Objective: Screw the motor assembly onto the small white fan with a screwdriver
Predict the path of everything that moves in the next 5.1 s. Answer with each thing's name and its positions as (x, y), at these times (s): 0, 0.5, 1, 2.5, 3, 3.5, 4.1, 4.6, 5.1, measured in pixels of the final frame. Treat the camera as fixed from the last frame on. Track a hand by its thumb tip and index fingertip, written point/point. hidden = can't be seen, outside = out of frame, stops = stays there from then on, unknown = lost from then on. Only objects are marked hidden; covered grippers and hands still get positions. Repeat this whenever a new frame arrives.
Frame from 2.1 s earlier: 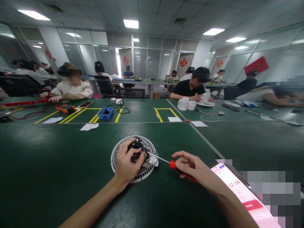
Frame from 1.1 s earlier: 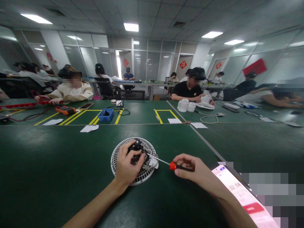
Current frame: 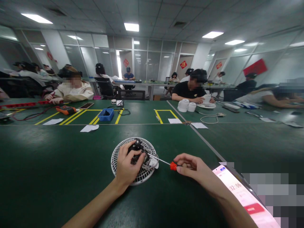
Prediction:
red and black screwdriver: (174, 167) (174, 167) (174, 166) (174, 167) (174, 167) (174, 166) (174, 164) (177, 166) (170, 158)
right hand: (174, 166)/(173, 163) (175, 161)/(172, 163) (175, 166)/(176, 161) (174, 164)/(172, 162) (175, 165)/(175, 161) (175, 168)/(175, 161) (177, 168)/(177, 159) (179, 160)/(176, 162) (171, 162)/(169, 158)

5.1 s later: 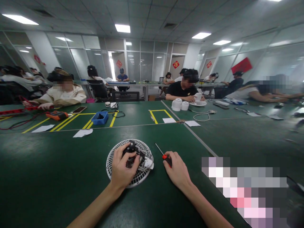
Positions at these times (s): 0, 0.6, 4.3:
white fan grille with motor assembly: (130, 163) (127, 164) outside
left hand: (136, 156)/(135, 154) (130, 156)/(131, 155) unknown
right hand: (167, 161)/(164, 157) (166, 160)/(162, 159) (140, 176)/(136, 177)

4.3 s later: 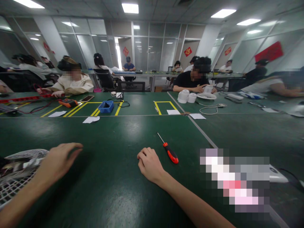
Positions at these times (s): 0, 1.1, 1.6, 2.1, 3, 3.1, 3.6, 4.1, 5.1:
white fan grille with motor assembly: (19, 172) (19, 172) hidden hidden (134, 142) stops
right hand: (141, 160)/(138, 160) (148, 150)/(144, 148) (145, 148)/(144, 148) (144, 150)/(143, 152) (135, 164)/(134, 166) (136, 159)/(135, 162) (135, 160)/(136, 161) (135, 158)/(136, 160) (142, 162)/(141, 166)

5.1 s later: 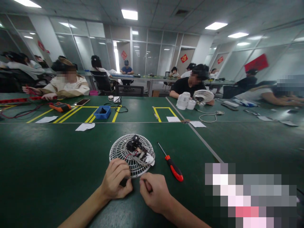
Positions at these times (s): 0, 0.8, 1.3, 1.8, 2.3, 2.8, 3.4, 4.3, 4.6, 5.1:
red and black screwdriver: (170, 161) (167, 159) (166, 163) (164, 166) (162, 168) (158, 171) (154, 174) (154, 176) (162, 186) (166, 187)
left hand: (129, 176)/(130, 177) (129, 173)/(131, 174) (128, 171)/(131, 171) (129, 172)/(131, 174) (129, 170)/(130, 173) (128, 165)/(127, 167) (127, 167)/(123, 170) (130, 167)/(125, 169) (132, 169)/(127, 171) (135, 174)/(133, 173)
right hand: (142, 181)/(141, 186) (167, 160)/(167, 157) (168, 161)/(167, 158) (166, 160)/(163, 163) (163, 164)/(157, 166) (159, 168)/(153, 170) (155, 172)/(150, 174) (156, 172)/(149, 178) (161, 181)/(157, 191) (165, 181)/(161, 193)

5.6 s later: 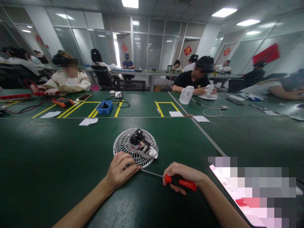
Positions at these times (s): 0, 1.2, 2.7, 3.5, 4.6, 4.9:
red and black screwdriver: (169, 180) (166, 178) (162, 173) (167, 170) (170, 162) (172, 161)
left hand: (138, 166)/(138, 166) (137, 163)/(137, 165) (127, 165)/(131, 163) (130, 168)/(126, 151) (143, 145)/(142, 141) (143, 146)/(141, 142)
right hand: (168, 174)/(164, 186) (164, 173)/(162, 184) (158, 181)/(160, 173) (164, 170)/(165, 175) (166, 165)/(167, 163) (169, 167)/(172, 159)

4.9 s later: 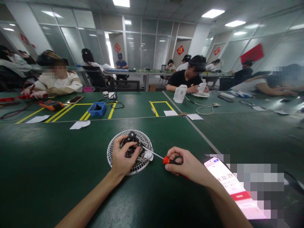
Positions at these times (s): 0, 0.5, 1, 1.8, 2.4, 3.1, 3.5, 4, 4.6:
right hand: (164, 168)/(167, 159) (165, 167)/(168, 154) (165, 165)/(172, 156) (165, 161)/(166, 162) (164, 162)/(168, 161) (167, 153)/(171, 163) (167, 154)/(172, 163) (168, 157)/(172, 165) (165, 164)/(171, 161)

